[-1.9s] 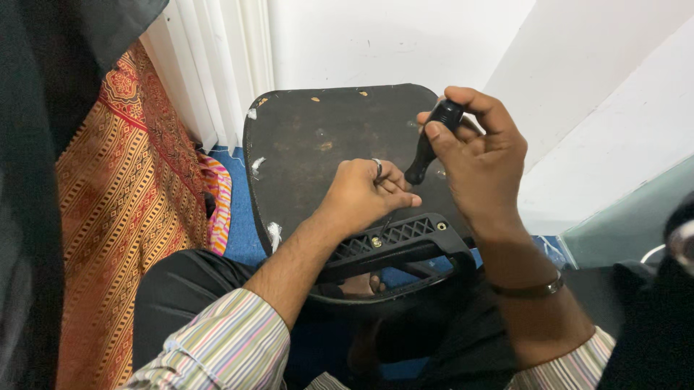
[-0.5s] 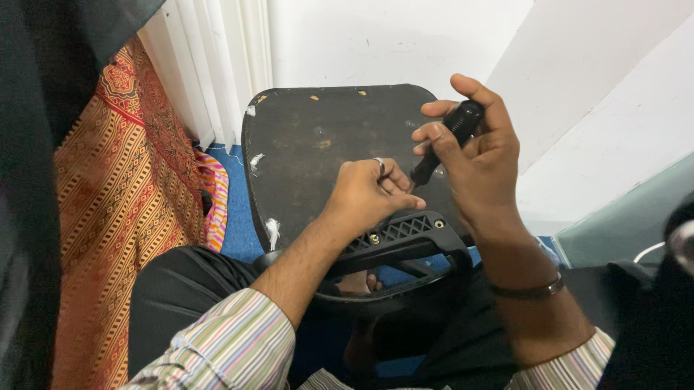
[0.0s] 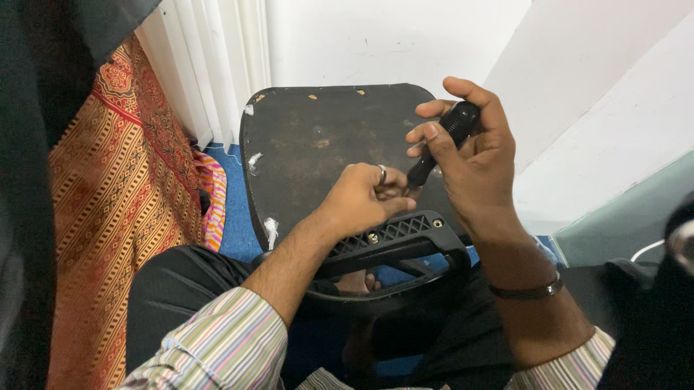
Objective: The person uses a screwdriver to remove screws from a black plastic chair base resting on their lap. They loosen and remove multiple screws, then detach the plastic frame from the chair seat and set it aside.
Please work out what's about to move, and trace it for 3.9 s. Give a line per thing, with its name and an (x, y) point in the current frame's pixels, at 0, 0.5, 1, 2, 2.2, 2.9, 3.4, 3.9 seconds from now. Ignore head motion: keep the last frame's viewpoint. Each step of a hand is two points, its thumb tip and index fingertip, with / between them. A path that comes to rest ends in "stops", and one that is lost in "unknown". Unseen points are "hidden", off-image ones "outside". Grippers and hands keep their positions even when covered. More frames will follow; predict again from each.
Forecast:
black-handled screwdriver: (419, 173) (423, 175) (414, 183) (360, 148) (387, 148) (422, 153) (414, 164) (418, 167)
left hand: (417, 206)/(410, 195) (410, 204)/(395, 192) (410, 205)/(401, 180) (357, 158)/(366, 158) (382, 163)/(394, 158) (395, 215)/(402, 204) (391, 221)/(394, 211) (396, 218)/(394, 208)
right hand: (429, 125)/(445, 83) (432, 125)/(447, 82) (430, 127)/(439, 89) (382, 232)/(370, 228) (404, 175)/(400, 154) (432, 133)/(473, 78) (421, 140)/(466, 81) (435, 121)/(456, 75)

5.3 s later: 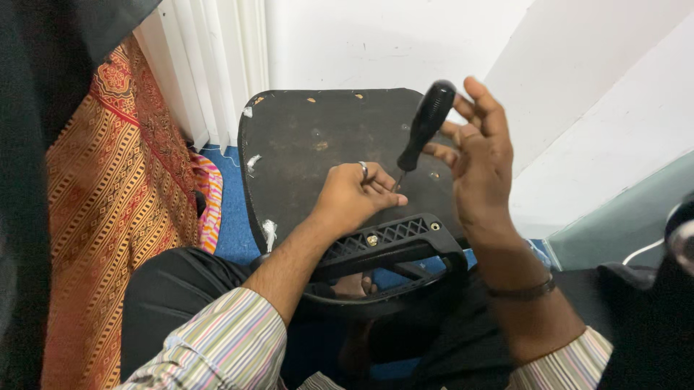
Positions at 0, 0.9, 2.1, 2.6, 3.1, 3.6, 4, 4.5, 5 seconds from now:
black-handled screwdriver: (408, 163) (293, 160) (296, 166) (297, 167) (297, 168) (305, 161) (396, 169) (304, 129) (323, 171)
small metal screw: (371, 239) (373, 239) (372, 237) (375, 236) (374, 238) (474, 213) (588, 335) (587, 335) hidden
left hand: (399, 200)/(389, 193) (313, 180)/(315, 170) (313, 182)/(315, 173) (314, 182)/(315, 174) (314, 183)/(315, 176) (323, 181)/(325, 172) (406, 196)/(406, 185) (318, 168)/(326, 154) (321, 213)/(334, 192)
right hand: (458, 131)/(458, 93) (375, 238)/(371, 230) (376, 238)/(367, 232) (380, 239)/(371, 234) (386, 234)/(379, 237) (481, 225)/(480, 218) (596, 352)/(599, 347) (552, 268)/(560, 267) (309, 115)/(325, 46)

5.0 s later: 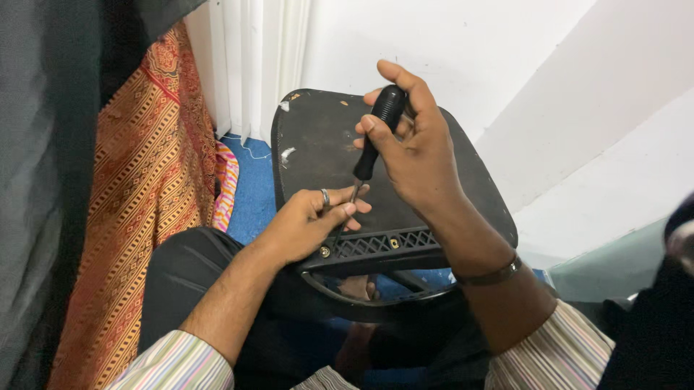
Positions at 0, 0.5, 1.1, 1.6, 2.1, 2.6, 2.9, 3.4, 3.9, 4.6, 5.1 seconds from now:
black-handled screwdriver: (363, 170) (354, 169) (353, 182) (356, 189) (369, 185) (363, 190) (367, 187) (359, 188) (370, 188) (371, 190) (365, 186)
left hand: (352, 210)/(364, 192) (338, 220)/(350, 211) (328, 225)/(325, 213) (316, 225)/(295, 216) (326, 240)/(294, 211) (328, 243)/(294, 211) (322, 241)/(294, 213) stops
right hand: (365, 117)/(389, 57) (355, 121)/(371, 73) (359, 125)/(370, 105) (381, 130)/(378, 120) (410, 121)/(392, 105) (410, 111)/(382, 119) (429, 114)/(393, 113) (394, 121)/(379, 106) (413, 126)/(398, 102) (412, 125)/(403, 94) (405, 134)/(401, 104)

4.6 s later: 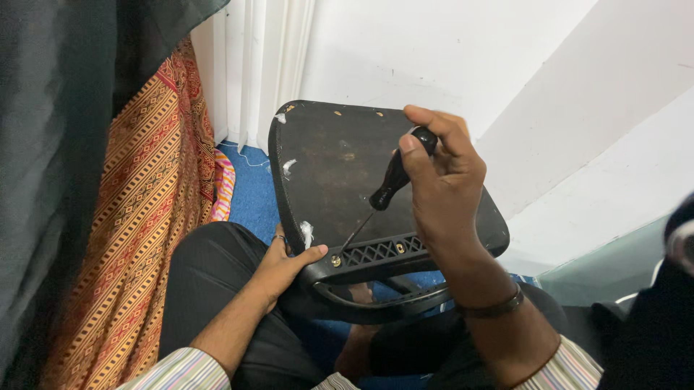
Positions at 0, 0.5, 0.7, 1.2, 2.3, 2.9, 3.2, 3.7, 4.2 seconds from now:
black-handled screwdriver: (381, 198) (374, 195) (379, 196) (380, 191) (374, 191) (374, 190) (377, 193) (370, 193) (369, 177)
left hand: (322, 248)/(300, 222) (323, 249)/(299, 221) (322, 249)/(300, 221) (321, 250)/(299, 222) (319, 251)/(291, 209) (342, 248)/(338, 234) (347, 249)/(351, 236) (346, 241)/(348, 230) (349, 236)/(350, 221)
right hand: (420, 139)/(412, 110) (413, 147)/(410, 119) (423, 146)/(412, 117) (419, 142)/(413, 109) (392, 150)/(404, 107) (407, 134)/(403, 102) (403, 137)/(403, 98) (412, 140)/(406, 105) (376, 157)/(399, 103)

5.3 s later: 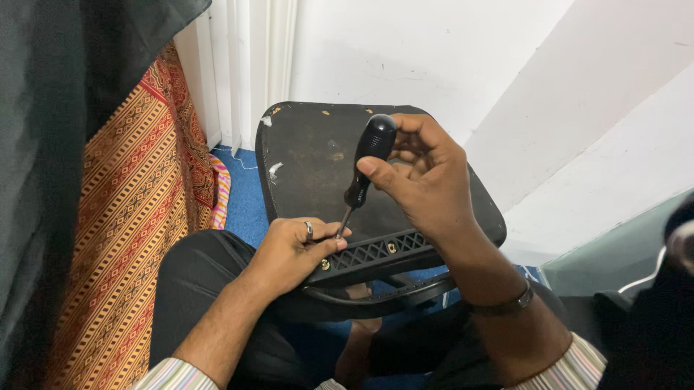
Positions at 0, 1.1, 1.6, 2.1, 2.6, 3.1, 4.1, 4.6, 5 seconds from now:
black-handled screwdriver: (356, 194) (351, 196) (352, 201) (355, 197) (353, 201) (359, 206) (250, 192) (257, 196) (253, 181)
left hand: (342, 245)/(345, 233) (343, 242)/(347, 231) (350, 230)/(345, 220) (353, 227)/(342, 220) (355, 232)/(355, 219) (348, 242)/(341, 231) (263, 224)/(266, 210) (266, 228)/(270, 214) (268, 213)/(273, 200)
right hand: (363, 161)/(375, 130) (369, 163)/(370, 113) (366, 158)/(363, 116) (372, 154)/(368, 117) (371, 160)/(371, 109) (366, 168)/(371, 107) (324, 270)/(318, 254) (325, 270)/(319, 261) (326, 269)/(314, 254)

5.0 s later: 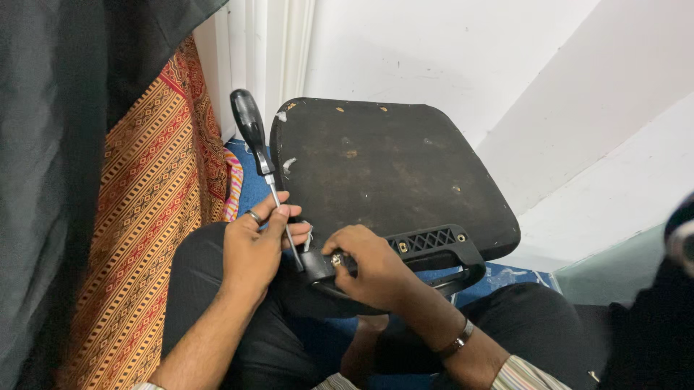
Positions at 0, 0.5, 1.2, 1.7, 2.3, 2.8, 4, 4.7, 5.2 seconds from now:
black-handled screwdriver: (269, 178) (260, 171) (262, 180) (370, 194) (562, 289) (466, 228) (263, 184) (255, 224) (393, 193)
black plastic armrest frame: (410, 262) (410, 262) (410, 262) (410, 262) (410, 262) (410, 262) (500, 165) (420, 190) (425, 192)
small metal screw: (336, 260) (334, 262) (337, 261) (441, 229) (580, 370) hidden hidden hidden hidden
left hand: (282, 210)/(288, 197) (280, 200)/(284, 187) (279, 205)/(283, 193) (376, 222)/(381, 213) (556, 319)/(559, 312) (450, 248)/(461, 253) (305, 227)/(266, 205) (299, 270)/(259, 244) (407, 238)/(394, 224)
right hand: (337, 266)/(326, 251) (334, 265)/(323, 249) (335, 262)/(332, 250) (444, 239)/(449, 226) outside/(594, 389) (581, 314)/(589, 307) (561, 177)/(559, 129) (406, 227)/(412, 199) (439, 214)/(437, 192)

